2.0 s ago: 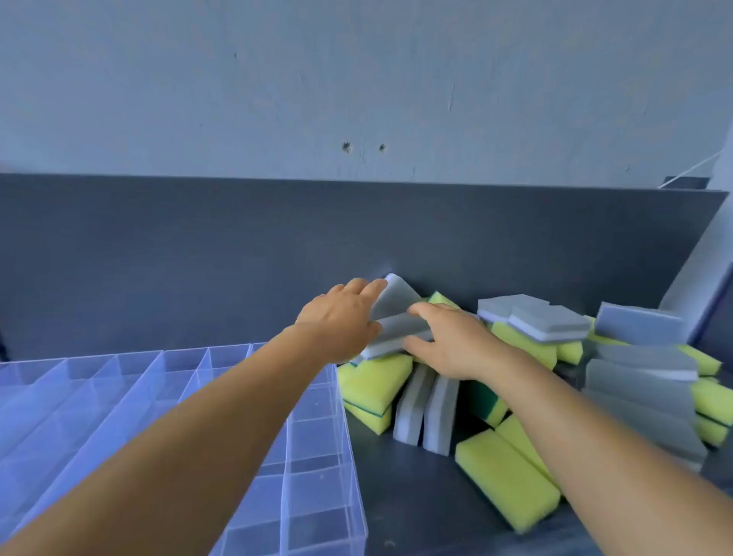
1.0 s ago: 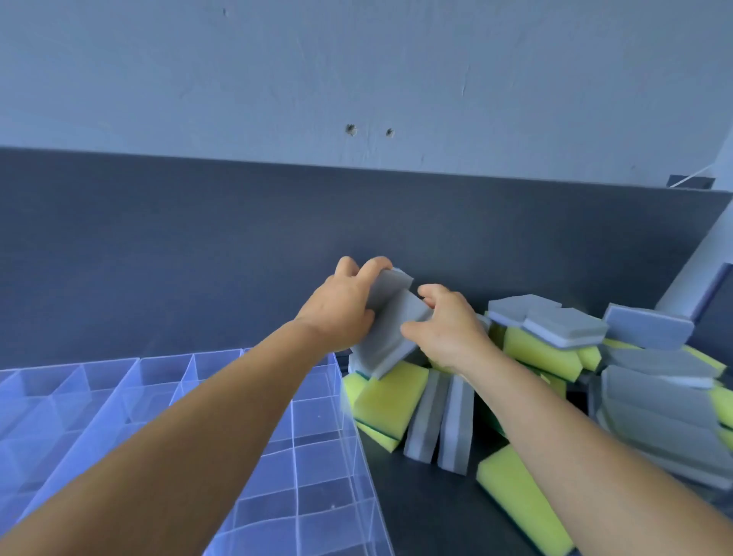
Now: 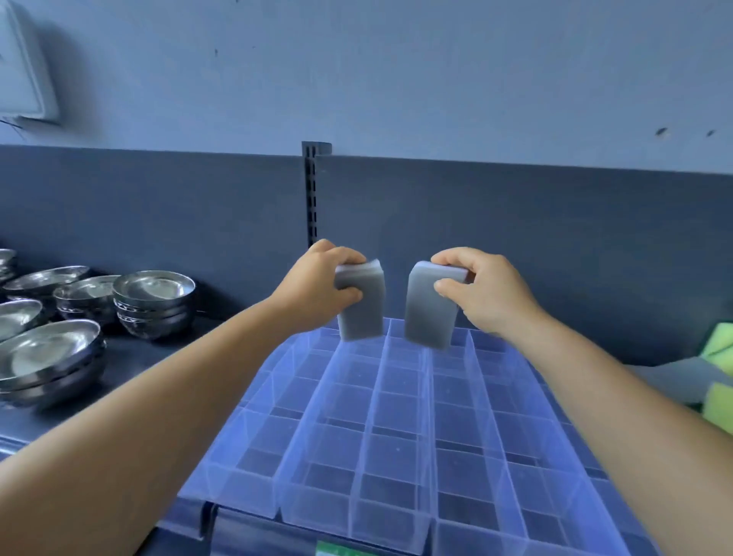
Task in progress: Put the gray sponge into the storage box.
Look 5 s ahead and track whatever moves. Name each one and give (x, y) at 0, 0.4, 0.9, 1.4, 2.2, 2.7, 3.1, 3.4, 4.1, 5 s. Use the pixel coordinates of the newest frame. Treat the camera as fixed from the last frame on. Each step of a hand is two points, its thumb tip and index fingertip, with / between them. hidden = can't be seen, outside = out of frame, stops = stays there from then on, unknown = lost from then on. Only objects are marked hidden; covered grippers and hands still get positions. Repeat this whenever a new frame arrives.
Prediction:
gray sponge: (361, 300) (282, 285) (298, 301) (302, 305) (300, 299) stops
gray sponge: (433, 304) (343, 286) (335, 303) (334, 310) (338, 303) stops
gray sponge: (693, 379) (693, 379) (693, 379) (693, 379) (693, 379) (693, 379) (693, 379) (703, 372) (727, 375) (729, 338)
left hand: (355, 288)/(363, 260) (275, 272)/(291, 251) (289, 286)/(308, 269) (295, 296)/(309, 278) (490, 334)/(488, 302) (695, 369)/(679, 322) (696, 378)/(698, 340) (671, 381)/(669, 350) (681, 376)/(676, 348) (721, 344)/(692, 294)
right hand: (443, 280)/(431, 265) (353, 266)/(345, 251) (341, 285)/(334, 273) (336, 302)/(339, 289) (511, 351)/(540, 304) outside outside outside outside outside

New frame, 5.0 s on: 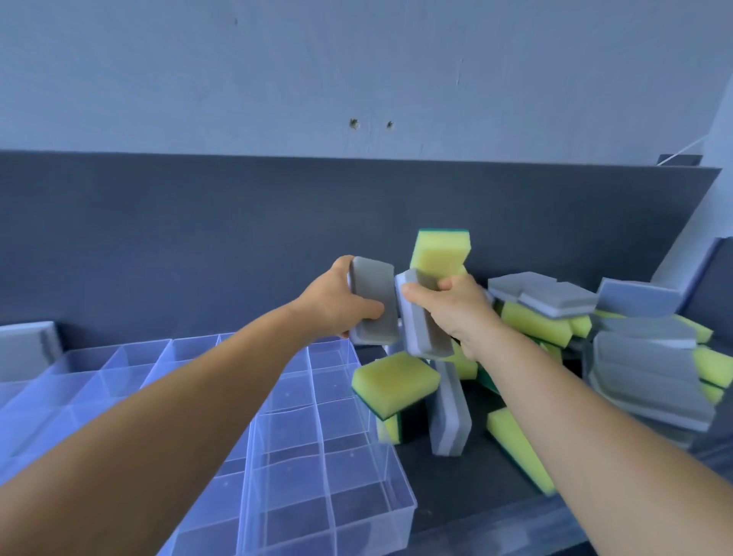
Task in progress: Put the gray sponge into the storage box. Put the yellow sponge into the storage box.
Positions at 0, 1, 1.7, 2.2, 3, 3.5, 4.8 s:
gray sponge: (373, 300) (278, 302) outside outside stops
gray sponge: (421, 313) (328, 294) outside outside outside stops
yellow sponge with green pad: (395, 384) (395, 384) (395, 384) (395, 384) (395, 384) (395, 384) (403, 368)
left hand: (379, 305)/(367, 265) (268, 289)/(269, 247) outside outside outside (123, 360)/(145, 312) (411, 356)/(401, 329)
right hand: (403, 284)/(423, 291) (304, 271)/(325, 237) outside outside outside/(18, 331) (157, 359)/(201, 309) (423, 348)/(423, 342)

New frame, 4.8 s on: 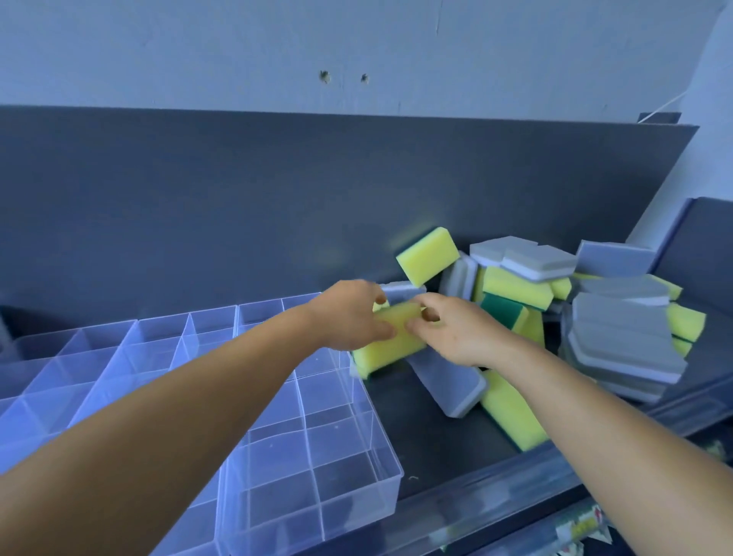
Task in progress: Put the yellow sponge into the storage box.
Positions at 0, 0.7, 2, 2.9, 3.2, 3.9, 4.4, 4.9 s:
yellow sponge with green pad: (386, 338) (322, 286) (4, 304) (13, 326) (29, 338) stops
yellow sponge with green pad: hidden (350, 317) (77, 285) (78, 310) (89, 336) (94, 325) stops
left hand: (394, 325)/(383, 299) (307, 280)/(312, 234) outside/(0, 263) outside (11, 313)/(23, 292) (93, 306)/(97, 277) (298, 300)/(293, 266) (373, 307)/(370, 280)
right hand: (407, 317)/(406, 310) (359, 342)/(340, 292) (103, 269)/(90, 244) (95, 292)/(87, 277) (102, 303)/(106, 300) (109, 318)/(143, 266) (316, 307)/(336, 257) (424, 277)/(424, 229)

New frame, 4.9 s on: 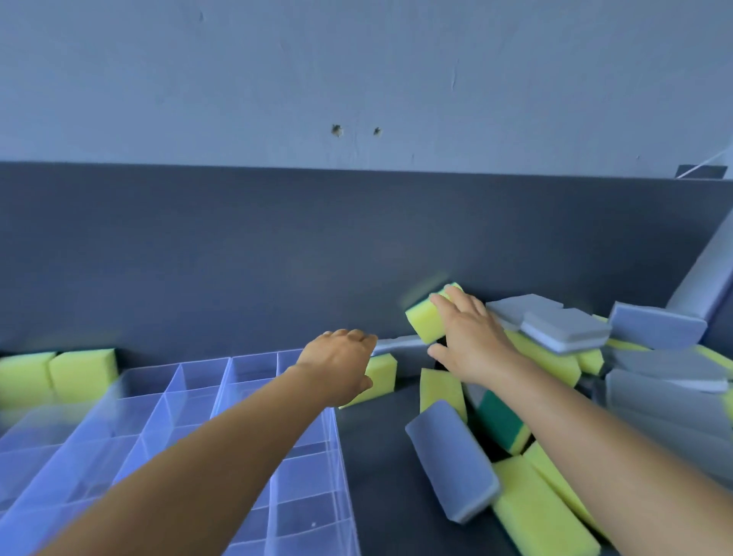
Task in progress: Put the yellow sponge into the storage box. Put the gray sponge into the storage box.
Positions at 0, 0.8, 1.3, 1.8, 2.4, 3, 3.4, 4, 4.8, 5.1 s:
yellow sponge with green pad: (374, 378) (365, 336) (201, 352) outside outside outside outside stops
yellow sponge with green pad: (431, 315) (423, 301) (296, 317) (107, 352) (63, 391) (51, 422) (43, 423) stops
gray sponge: (400, 349) (400, 349) (400, 349) (400, 349) (400, 349) (400, 349) (400, 349) (400, 349) (412, 357) (400, 358)
gray sponge: (465, 343) (465, 343) (465, 343) (465, 343) (465, 343) (465, 343) (465, 343) (465, 343) (459, 340) (449, 338)
left hand: (372, 371)/(372, 338) (364, 327)/(368, 295) (194, 333)/(206, 299) outside outside outside (48, 383)/(54, 343) (313, 363)/(312, 326) (392, 356)/(395, 345) (382, 355)/(387, 332)
right hand: (429, 341)/(431, 287) (445, 301)/(430, 269) (293, 306)/(277, 272) (78, 336)/(64, 295) (46, 373)/(37, 349) (30, 413)/(47, 364) (70, 397)/(110, 319) (339, 376)/(360, 315) (464, 346)/(452, 326) (466, 337)/(445, 331)

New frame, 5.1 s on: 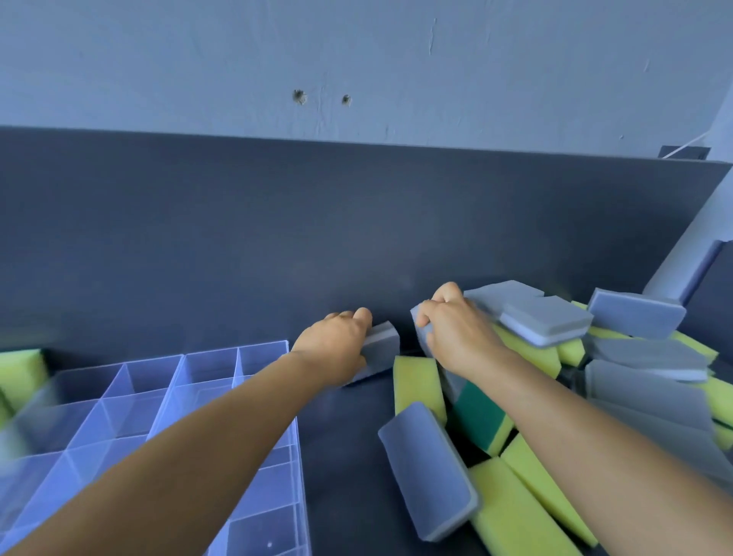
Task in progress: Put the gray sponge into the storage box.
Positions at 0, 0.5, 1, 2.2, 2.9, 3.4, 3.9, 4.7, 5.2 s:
gray sponge: (373, 351) (281, 283) outside outside outside outside stops
gray sponge: (425, 329) (337, 282) outside outside outside outside outside stops
gray sponge: (428, 470) (428, 470) (428, 470) (428, 470) (428, 470) (428, 470) (428, 470) (439, 481) (432, 458)
left hand: (354, 348)/(360, 323) (259, 306)/(250, 276) outside outside outside outside (37, 493)/(84, 383) (432, 465)/(465, 402) (401, 437)/(432, 408)
right hand: (444, 329)/(422, 322) (358, 279)/(349, 243) outside outside outside outside (90, 495)/(152, 382) (485, 424)/(486, 362) (488, 395)/(490, 369)

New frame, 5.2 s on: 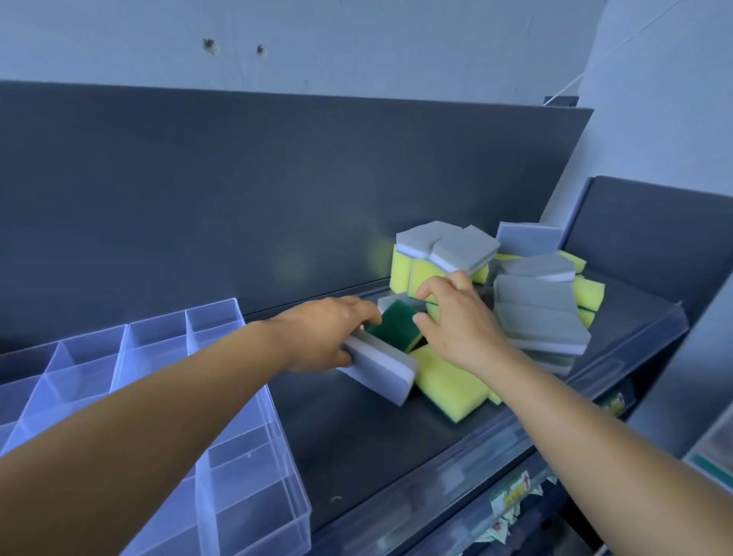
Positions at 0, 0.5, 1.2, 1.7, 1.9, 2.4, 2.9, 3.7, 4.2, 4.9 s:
gray sponge: (378, 365) (357, 323) (276, 311) outside outside hidden hidden hidden hidden hidden
gray sponge: (464, 250) (451, 262) (359, 285) (118, 331) outside outside outside outside outside hidden
left hand: (351, 355)/(374, 328) (325, 292)/(366, 292) (288, 277)/(281, 257) outside outside unknown
right hand: (418, 310)/(418, 290) (483, 267)/(432, 225) (334, 285)/(335, 237) (92, 294)/(74, 263) outside outside outside outside (51, 505)/(110, 352) (516, 359)/(516, 291)

